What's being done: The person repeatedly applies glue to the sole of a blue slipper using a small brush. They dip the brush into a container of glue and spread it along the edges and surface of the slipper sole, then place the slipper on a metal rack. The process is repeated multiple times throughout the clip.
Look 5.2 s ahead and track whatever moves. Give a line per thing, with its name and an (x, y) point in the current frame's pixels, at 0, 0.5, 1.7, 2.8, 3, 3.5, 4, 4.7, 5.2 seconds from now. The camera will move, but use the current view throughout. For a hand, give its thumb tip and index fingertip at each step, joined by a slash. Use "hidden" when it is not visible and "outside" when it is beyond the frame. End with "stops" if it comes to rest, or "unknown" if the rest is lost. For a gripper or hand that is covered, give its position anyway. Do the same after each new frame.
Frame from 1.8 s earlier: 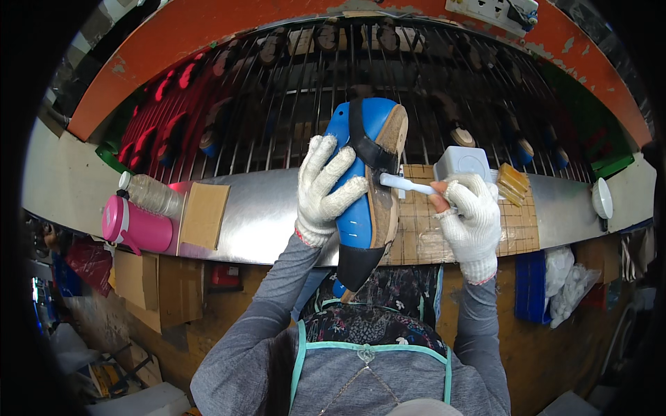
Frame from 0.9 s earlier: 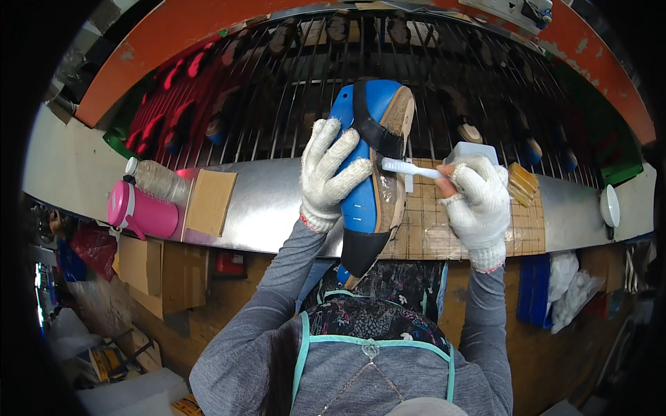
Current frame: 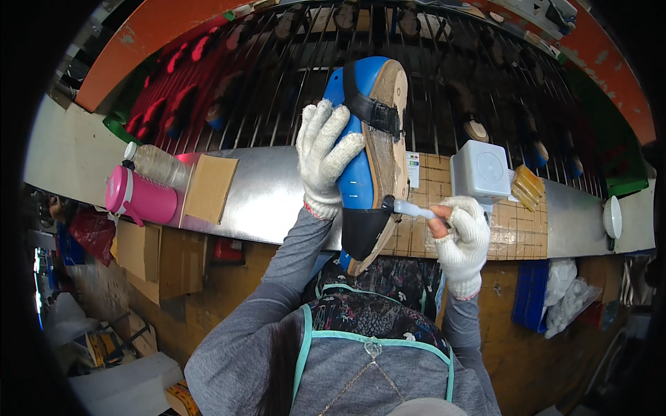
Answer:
small white glue brush: (413, 210) (415, 193) (405, 212) (413, 184) (413, 158) (413, 168) (425, 198) (500, 232) (424, 114)
black-strapped sandal on blue last: (375, 164) (362, 148) (364, 144) (388, 161) (398, 153) (395, 181) (401, 208) (350, 204) (392, 211)
left hand: (371, 155)/(363, 140) (365, 141)/(346, 122) (355, 133)/(340, 107) (382, 156)/(369, 122) (394, 174)/(380, 133) (383, 247)/(407, 211) (380, 268)/(412, 234) (340, 182)/(378, 182) (390, 223)/(381, 183)
right hand: (425, 224)/(433, 212) (420, 213)/(419, 211) (412, 230)/(418, 223) (418, 203)/(427, 190) (422, 176)/(429, 161) (425, 179)/(431, 163) (437, 194)/(439, 178) (503, 247)/(500, 248) (398, 175)/(420, 136)

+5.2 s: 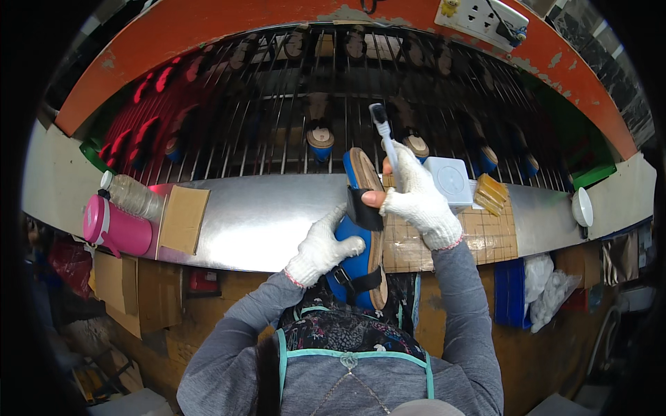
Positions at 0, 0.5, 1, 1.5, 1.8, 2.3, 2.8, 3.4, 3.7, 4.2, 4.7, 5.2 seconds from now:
small white glue brush: (386, 137) (427, 195) (418, 246) (455, 239) (453, 247) (417, 213) (388, 189) (388, 185) (392, 202) (389, 209) (384, 200) (380, 219)
black-strapped sandal on blue last: (362, 231) (358, 228) (332, 214) (320, 221) (319, 220) (373, 220) (362, 226) (359, 223) (363, 224) (362, 213) (357, 212) (353, 196)
left hand: (361, 243)/(350, 206) (331, 234)/(354, 207) (288, 210)/(325, 195) (301, 197)/(355, 208) (308, 184)/(347, 194) (352, 195)/(374, 198) (356, 218)/(351, 201) (353, 217)/(357, 200) (349, 199)/(365, 206) (341, 186)/(357, 181) (344, 191)/(356, 193) (333, 165)/(348, 167)
right hand: (365, 197)/(383, 158) (409, 231)/(412, 214) (398, 273)/(402, 268) (465, 257)/(468, 253) (463, 259)/(464, 260) (429, 231)/(434, 219) (403, 208)/(408, 198) (405, 198)/(410, 188) (408, 209)/(412, 200) (402, 226)/(404, 221) (404, 215)/(409, 205) (397, 230)/(403, 220)

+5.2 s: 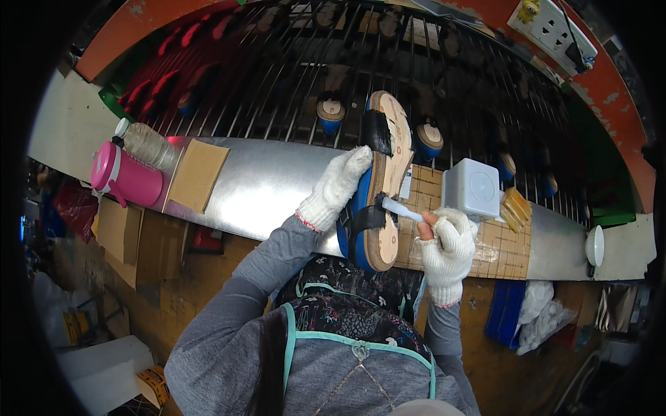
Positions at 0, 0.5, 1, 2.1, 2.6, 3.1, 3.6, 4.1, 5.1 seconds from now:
small white glue brush: (403, 211) (411, 212) (408, 211) (405, 243) (405, 218) (411, 225) (368, 218) (402, 205) (390, 148)
black-strapped sandal on blue last: (379, 182) (382, 182) (381, 182) (359, 184) (361, 183) (373, 198) (344, 225) (353, 225) (252, 131)
left hand: (364, 146)/(379, 150) (369, 143)/(382, 152) (373, 143)/(386, 154) (354, 150)/(355, 149) (359, 152)/(359, 151) (368, 135)/(380, 154) (365, 210)/(402, 226) (366, 189)/(411, 233) (243, 139)/(274, 128)
right hand: (418, 227)/(426, 218) (424, 226)/(432, 218) (427, 224)/(433, 213) (417, 258)/(423, 251) (416, 237)/(423, 228) (422, 237)/(425, 225) (383, 218)/(379, 202) (426, 210)/(425, 195) (392, 159)/(385, 161)

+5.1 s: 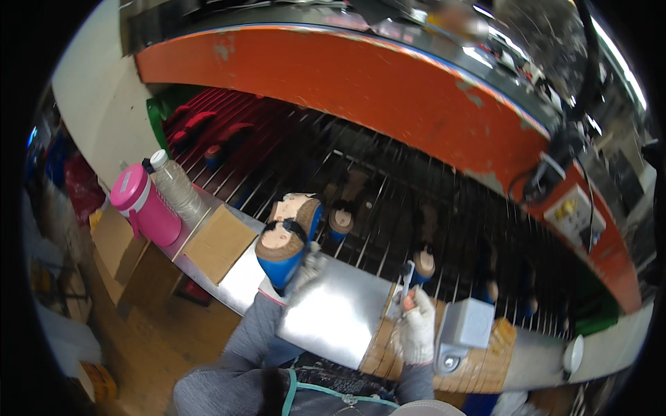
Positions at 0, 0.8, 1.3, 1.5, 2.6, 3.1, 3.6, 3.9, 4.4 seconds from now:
small white glue brush: (407, 283) (362, 244) (347, 199) (376, 204) (451, 366) (448, 365) (454, 358) (449, 340) (448, 301)
black-strapped sandal on blue last: (288, 234) (283, 176) (273, 165) (273, 165) hidden hidden hidden hidden hidden
black-strapped sandal on blue last: (346, 208) (346, 208) (342, 207) (348, 219) (290, 265) (289, 286) (372, 325) (402, 324) (391, 325)
left hand: (275, 234)/(308, 236) (264, 177)/(277, 178) (241, 185)/(255, 182) (267, 184)/(270, 188) (308, 298)/(289, 255) (316, 296)/(315, 271) (380, 313)/(381, 306) (406, 323)/(404, 318) (386, 326)/(392, 330)
right hand: (407, 295)/(400, 292) (366, 255)/(357, 269) (326, 220)/(348, 219) (355, 222)/(365, 221) (449, 381)/(454, 380) (451, 380)/(455, 379) (457, 372)/(460, 371) (448, 357)/(460, 347) (447, 321)/(458, 314)

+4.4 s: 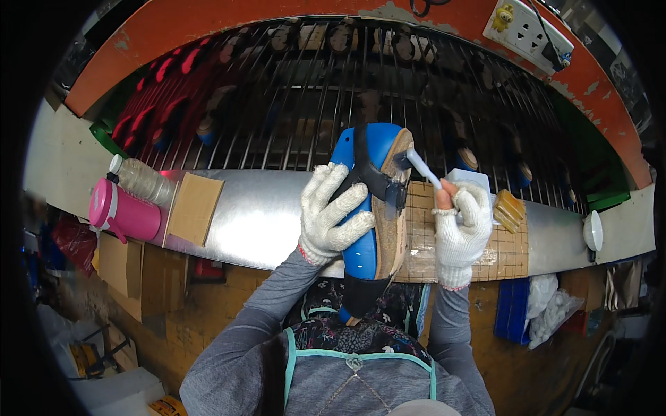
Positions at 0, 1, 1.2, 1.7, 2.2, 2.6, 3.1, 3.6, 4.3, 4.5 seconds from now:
small white glue brush: (425, 170) (423, 198) (420, 208) (432, 192) (424, 208) (431, 191) (430, 196) (428, 207) (410, 221) (409, 209)
black-strapped sandal on blue last: (375, 216) (374, 223) (375, 226) (379, 228) (377, 229) (376, 229) (379, 229) (381, 232) (367, 217) (367, 211)
left hand: (367, 218)/(370, 216) (368, 216)/(375, 215) (371, 216)/(375, 213) (372, 220)/(378, 217) (371, 217)/(376, 215) (372, 218)/(376, 216) (372, 218)/(377, 218) (383, 225)/(374, 207) (362, 208)/(366, 211) (362, 209)/(366, 209)
right hand: (432, 193)/(442, 182) (445, 210)/(449, 197) (445, 214)/(450, 200) (452, 207)/(459, 196) (450, 216)/(457, 203) (455, 205)/(461, 196) (453, 211)/(460, 199) (442, 220)/(444, 212) (420, 244)/(427, 236) (423, 234)/(430, 225)

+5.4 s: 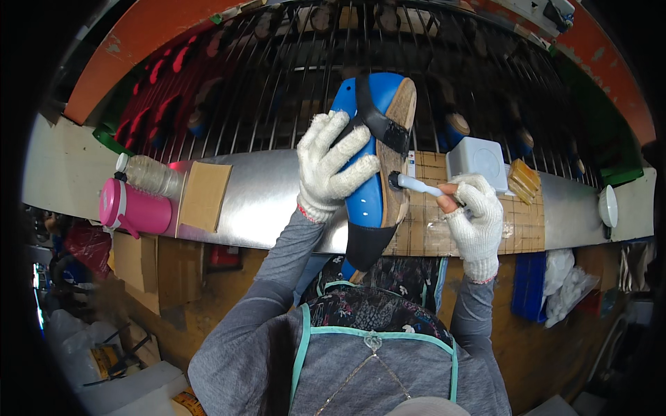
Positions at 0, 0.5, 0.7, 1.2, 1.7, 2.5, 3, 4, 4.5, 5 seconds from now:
small white glue brush: (419, 186) (416, 209) (430, 171) (416, 200) (414, 187) (423, 203) (421, 195) (419, 167) (414, 188) (427, 213)
black-strapped sandal on blue last: (377, 175) (377, 166) (382, 164) (370, 156) (364, 154) (373, 149) (368, 148) (399, 162) (396, 203) (407, 224)
left hand: (373, 162)/(377, 161) (374, 152)/(372, 141) (382, 150)/(373, 136) (369, 143)/(356, 126) (367, 139)/(351, 120) (358, 142)/(355, 113) (355, 140)/(349, 113) (384, 218)/(388, 164) (381, 260)/(400, 221) (383, 277)/(413, 244)
right hand: (436, 200)/(443, 192) (429, 220)/(434, 210) (437, 198)/(437, 193) (425, 221)/(426, 217) (424, 206)/(430, 198) (428, 226)/(431, 220) (426, 216)/(432, 210) (427, 182)/(433, 168) (425, 196)/(429, 181) (440, 202)/(444, 189)

